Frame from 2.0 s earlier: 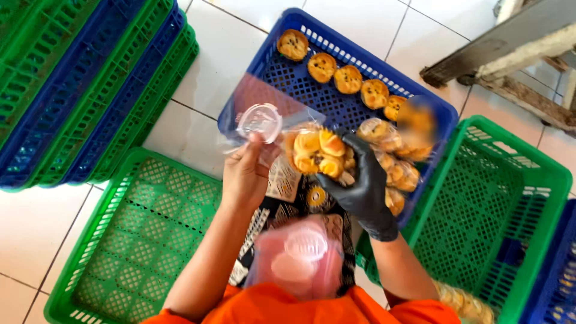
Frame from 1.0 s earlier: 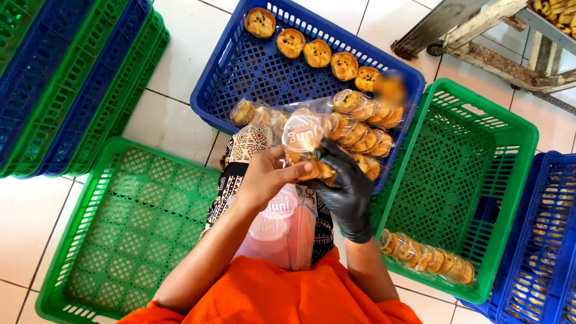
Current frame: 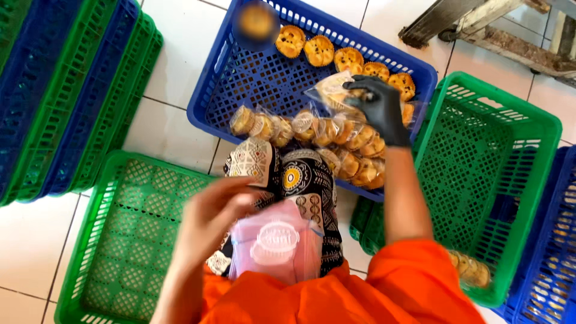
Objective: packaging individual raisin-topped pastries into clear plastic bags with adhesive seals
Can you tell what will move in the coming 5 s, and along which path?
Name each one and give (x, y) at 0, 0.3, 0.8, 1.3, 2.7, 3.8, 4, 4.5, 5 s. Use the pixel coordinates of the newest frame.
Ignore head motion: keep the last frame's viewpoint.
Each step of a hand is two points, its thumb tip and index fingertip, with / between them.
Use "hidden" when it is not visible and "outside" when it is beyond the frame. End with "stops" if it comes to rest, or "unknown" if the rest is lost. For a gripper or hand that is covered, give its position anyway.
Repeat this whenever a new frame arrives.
raisin-topped pastry: (400, 86) (400, 86) (400, 86) (400, 86) (394, 119) (301, 231) (293, 225) (291, 201) (311, 93)
clear plastic bag with white logo: hidden (270, 240) (262, 219) (302, 204) (247, 126) (280, 205) (289, 206) (285, 194) (311, 93)
left hand: (254, 196)/(256, 179) (245, 246)/(224, 236) (227, 235)/(233, 221) (291, 215)/(289, 228) (240, 143)/(249, 160) (310, 252)/(306, 226) (317, 255)/(313, 227) (294, 229)/(297, 219) (253, 250)/(228, 234)
right hand: (344, 104)/(349, 89) (338, 103)/(327, 98) (351, 191)/(353, 170) (323, 209)/(326, 199) (372, 128)/(417, 107) (305, 257)/(324, 204) (303, 234)/(310, 224) (286, 229)/(302, 186) (302, 92)/(306, 83)

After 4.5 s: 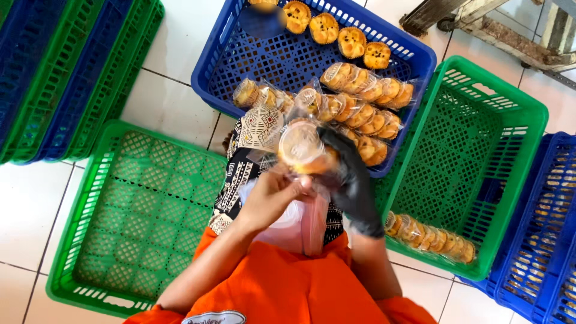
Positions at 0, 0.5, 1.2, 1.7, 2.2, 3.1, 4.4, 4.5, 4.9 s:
raisin-topped pastry: (311, 153) (320, 66) stops
raisin-topped pastry: (376, 56) (376, 56) (376, 56) (376, 56) (371, 59) (413, 57) (319, 151) (313, 146) (293, 103)
clear plastic bag with white logo: (304, 147) (320, 66) stops
clear plastic bag with white logo: hidden (279, 208) (284, 179) (293, 135) (213, 114) (255, 97) (293, 128) (300, 128) (293, 102)
left hand: (312, 180)/(312, 175) (264, 209)/(240, 193) (265, 179)/(264, 180) (291, 145)/(293, 163) (217, 126)/(221, 126) (248, 101)/(256, 111) (306, 154)/(302, 151) (310, 154)/(304, 153) (314, 163)/(318, 158)
right hand: (305, 181)/(322, 137) (311, 64)/(315, 55) (346, 176)/(357, 147) (345, 124)/(349, 118) (366, 76)/(380, 45) (395, 71)/(432, 51) (317, 162)/(343, 123) (313, 161)/(319, 130) (303, 130)/(306, 103)

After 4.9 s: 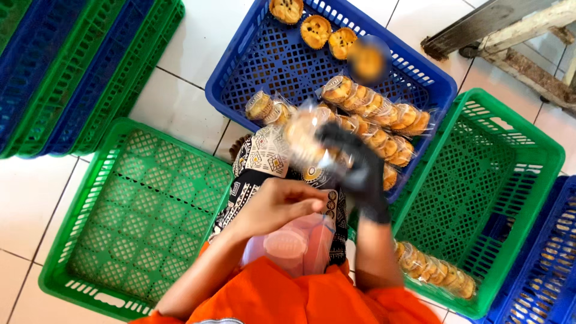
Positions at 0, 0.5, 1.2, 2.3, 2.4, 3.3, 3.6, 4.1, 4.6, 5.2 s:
raisin-topped pastry: (308, 137) (316, 89) (320, 85) stops
raisin-topped pastry: (367, 60) (367, 60) (367, 60) (368, 61) (366, 61) (327, 158) (319, 179) (308, 180) (312, 180) (312, 70)
clear plastic bag with white logo: (308, 135) (316, 89) (320, 85) stops
clear plastic bag with white logo: hidden (280, 237) (303, 210) (270, 100) (264, 92) (289, 126) (289, 145) (287, 154) (316, 169) (312, 70)
left hand: (323, 206)/(328, 198) (257, 229)/(239, 217) (282, 202)/(286, 199) (259, 109)/(263, 109) (252, 101)/(258, 101) (282, 126)/(287, 140) (301, 161)/(300, 156) (301, 177)/(300, 166) (326, 217)/(317, 202) (267, 233)/(247, 218)
right hand: (315, 167)/(322, 141) (319, 102)/(313, 88) (325, 198)/(333, 197) (347, 70)/(371, 56) (342, 71)/(383, 56) (322, 170)/(350, 148) (311, 207)/(350, 167) (306, 236)/(353, 179) (318, 205)/(346, 199) (312, 77)/(308, 72)

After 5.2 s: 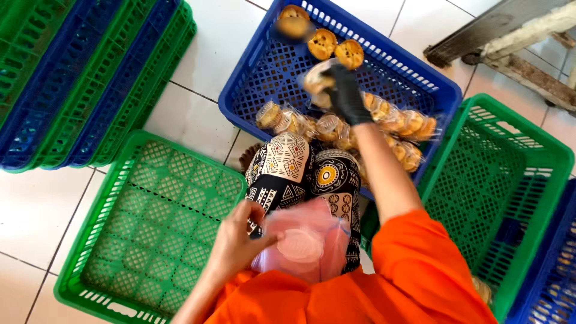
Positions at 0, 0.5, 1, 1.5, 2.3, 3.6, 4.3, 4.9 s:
raisin-topped pastry: (320, 79) (307, 99) stops
raisin-topped pastry: (349, 54) (349, 54) (349, 54) (347, 54) (397, 138) (342, 183) (320, 199) (317, 171)
clear plastic bag with white logo: (320, 79) (307, 99) stops
clear plastic bag with white logo: (297, 241) (283, 201) (308, 141) (263, 83) (297, 102) (324, 148) (316, 181) (316, 167)
left hand: (281, 235)/(262, 220) (258, 199)/(266, 197) (299, 141)/(301, 142) (252, 82)/(258, 83) (283, 105)/(294, 110) (331, 160)/(321, 150) (336, 204)/(326, 185) (315, 218)/(315, 201)
right hand: (320, 86)/(316, 81) (328, 157)/(336, 120) (346, 137)/(345, 119) (335, 59)/(359, 46) (382, 145)/(426, 137) (334, 205)/(378, 182) (321, 216)/(329, 187) (321, 181)/(333, 173)

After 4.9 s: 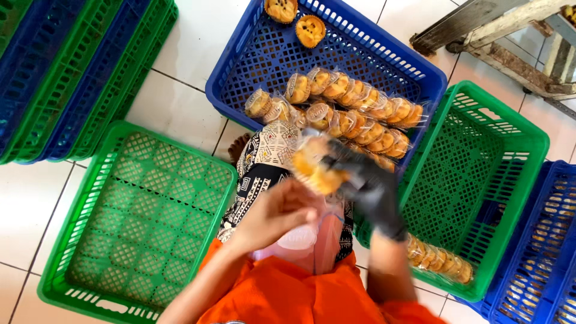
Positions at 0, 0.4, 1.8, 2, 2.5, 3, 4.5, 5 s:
raisin-topped pastry: (318, 165) (282, 84) stops
raisin-topped pastry: (311, 31) (311, 31) (311, 31) (313, 27) (333, 22) (322, 125) (281, 55) (263, 70)
clear plastic bag with white logo: (316, 160) (282, 82) stops
clear plastic bag with white logo: hidden (296, 233) (254, 116) (221, 100) (219, 89) (270, 100) (281, 55) (263, 70)
clear plastic bag with white logo: hidden hidden hidden hidden hidden hidden (294, 230) (278, 206)
left hand: (318, 212)/(316, 194) (273, 223)/(260, 213) (259, 132)/(265, 133) (226, 105)/(229, 105) (220, 84)/(227, 85) (279, 109)/(282, 111) (276, 228)/(262, 203) (255, 201)/(261, 195)
right hand: (322, 174)/(334, 166) (289, 100)/(277, 85) (338, 64)/(345, 72) (294, 36)/(333, 25) (307, 39)/(337, 11) (321, 137)/(337, 113) (290, 62)/(282, 49) (315, 105)/(315, 84)

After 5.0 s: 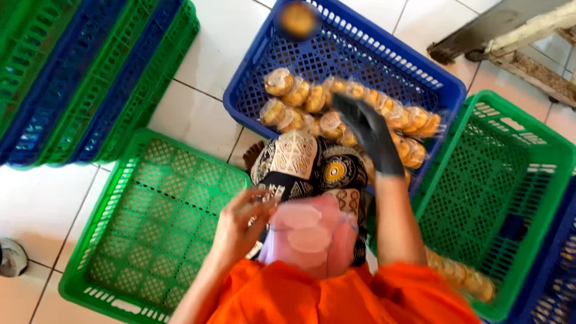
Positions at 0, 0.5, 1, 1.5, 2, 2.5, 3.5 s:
raisin-topped pastry: (297, 20) (297, 20) (297, 20) (299, 14) (353, 116) (356, 179) (369, 192)
clear plastic bag with white logo: (295, 216) (329, 165) (201, 132) (184, 134) (266, 98) (316, 154) (365, 186)
left hand: (272, 210)/(279, 205) (323, 189)/(329, 170) (206, 143)/(207, 145) (183, 136)/(184, 136) (266, 107)/(267, 122) (328, 176)/(325, 177) (379, 249)/(371, 243)
right hand: (333, 116)/(334, 95) (345, 173)/(356, 164) (298, 42)/(315, 23) (291, 24)/(309, 7) (339, 130)/(375, 103) (354, 198)/(384, 166) (364, 209)/(394, 193)

